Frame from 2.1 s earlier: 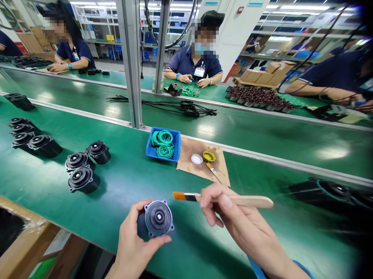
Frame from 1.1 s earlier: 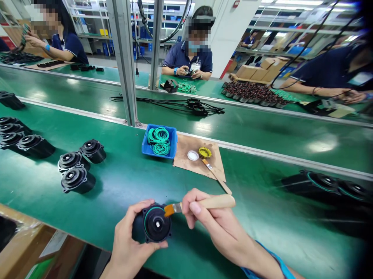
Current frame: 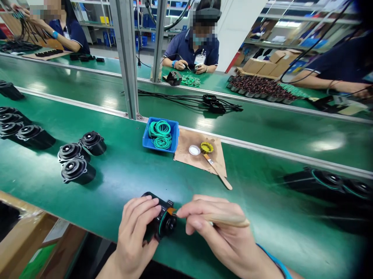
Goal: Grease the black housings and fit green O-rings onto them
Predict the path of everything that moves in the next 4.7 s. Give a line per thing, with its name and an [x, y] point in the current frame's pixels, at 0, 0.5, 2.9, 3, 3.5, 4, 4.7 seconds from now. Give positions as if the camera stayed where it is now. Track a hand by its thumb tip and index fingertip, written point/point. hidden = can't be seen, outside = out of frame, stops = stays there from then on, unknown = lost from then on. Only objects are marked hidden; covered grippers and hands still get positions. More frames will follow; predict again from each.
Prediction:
wooden-handled brush: [209, 218] [178, 250] outside [285, 155] [164, 123] [187, 169] [185, 204]
black housing: [160, 218] [162, 217] [319, 182] [311, 180] stops
black housing: [78, 171] [78, 171] hidden [132, 193] [153, 203] [155, 205] [151, 207]
green O-ring: hidden hidden hidden hidden hidden [161, 193] [154, 204]
right hand: [186, 213]/[179, 225] outside/[178, 273] [311, 179]/[329, 188] [253, 158]/[265, 164] [154, 131]/[157, 128] [168, 173]/[183, 175] [163, 223]/[178, 218]

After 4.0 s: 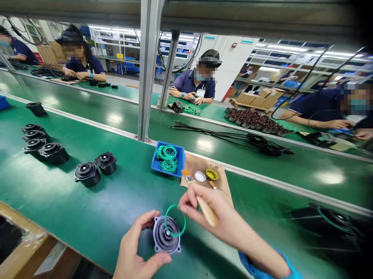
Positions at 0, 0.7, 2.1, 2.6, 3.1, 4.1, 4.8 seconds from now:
wooden-handled brush: [200, 198] [199, 236] [219, 222] [207, 226] [214, 224] [227, 246] [190, 277]
black housing: [166, 234] [167, 235] [167, 235] [168, 234] [170, 238] [174, 247] [175, 242]
green O-ring: [175, 221] [167, 233] [170, 233] [172, 232] [173, 236] [183, 252] [184, 242]
left hand: [166, 253]/[154, 214] [174, 262]/[162, 226] [175, 250]/[157, 219] [177, 252]/[158, 220] [179, 257]/[160, 222] [163, 250]/[171, 241] [171, 250]/[171, 229]
right hand: [181, 200]/[196, 204] [178, 256]/[192, 251] [214, 208]/[202, 229] [198, 214]/[194, 237] [203, 218]/[205, 250] [205, 240]/[198, 253] outside

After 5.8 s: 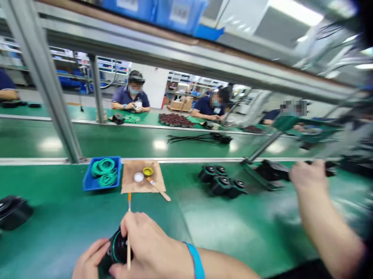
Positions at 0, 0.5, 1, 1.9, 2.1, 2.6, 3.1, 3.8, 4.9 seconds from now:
wooden-handled brush: [129, 230] [213, 174] [183, 169] [120, 158] [130, 192] [121, 232] [126, 242] [137, 225] [132, 218]
black housing: [119, 248] [204, 187] [207, 187] [213, 186] stops
black housing: [14, 212] [14, 212] [14, 212] [104, 253] [104, 254] [96, 256] [99, 254] stops
green O-ring: [118, 246] hidden hidden [210, 184] stops
green O-ring: hidden hidden hidden [104, 164] [100, 216] [90, 252] [94, 253] [97, 252] [99, 253]
right hand: [115, 272]/[125, 235] [202, 182]/[207, 178] unknown

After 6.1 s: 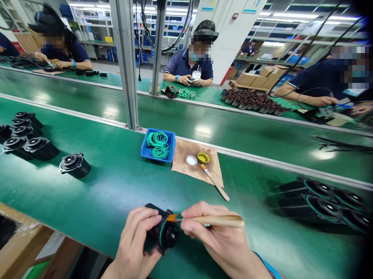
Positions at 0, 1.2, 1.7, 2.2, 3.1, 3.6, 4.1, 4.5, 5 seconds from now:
wooden-handled brush: [206, 220] [188, 220] [275, 161] [241, 150] [187, 156] [185, 212] [178, 210] [186, 225] [181, 239]
black housing: [161, 229] [160, 224] [253, 170] [286, 184] stops
black housing: [75, 165] [75, 165] [93, 176] [110, 186] [153, 213] [149, 215] [154, 213] stops
green O-ring: [166, 232] [163, 224] [258, 168] [295, 181] stops
left hand: [159, 231]/[162, 220] [166, 235]/[154, 215] unknown
right hand: [181, 219]/[181, 227] [160, 245]/[171, 217] [248, 171]/[255, 166] [230, 150]/[230, 152] [170, 156]/[173, 162] [164, 221]/[176, 223] [159, 236]/[168, 221] [167, 230]/[174, 235] [170, 233]/[173, 247]

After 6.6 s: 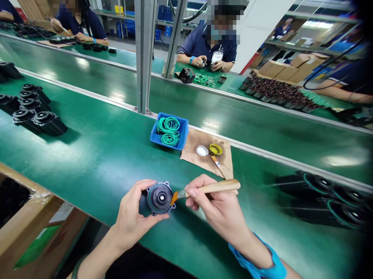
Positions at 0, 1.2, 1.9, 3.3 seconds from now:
wooden-handled brush: [206, 190] [214, 208] [219, 209] [198, 256]
black housing: [159, 198] [166, 210] [164, 206] [164, 203]
green O-ring: [160, 198] [168, 212] [169, 212] [169, 202]
left hand: [168, 212]/[155, 187] [169, 220]/[162, 193] [163, 212]/[164, 205] [166, 208]/[163, 194]
right hand: [187, 186]/[187, 201] [190, 210]/[184, 209] [192, 203]/[192, 215] [183, 252]/[177, 248]

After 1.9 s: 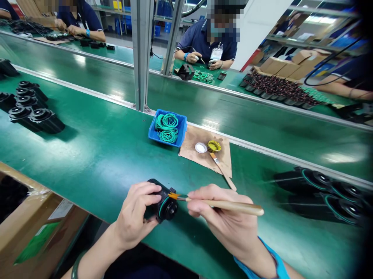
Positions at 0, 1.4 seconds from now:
wooden-handled brush: [216, 203] [194, 250]
green O-ring: [166, 207] [167, 198]
left hand: [161, 207]/[161, 201] [164, 203]/[160, 190]
right hand: [188, 198]/[188, 210] [179, 246]/[173, 242]

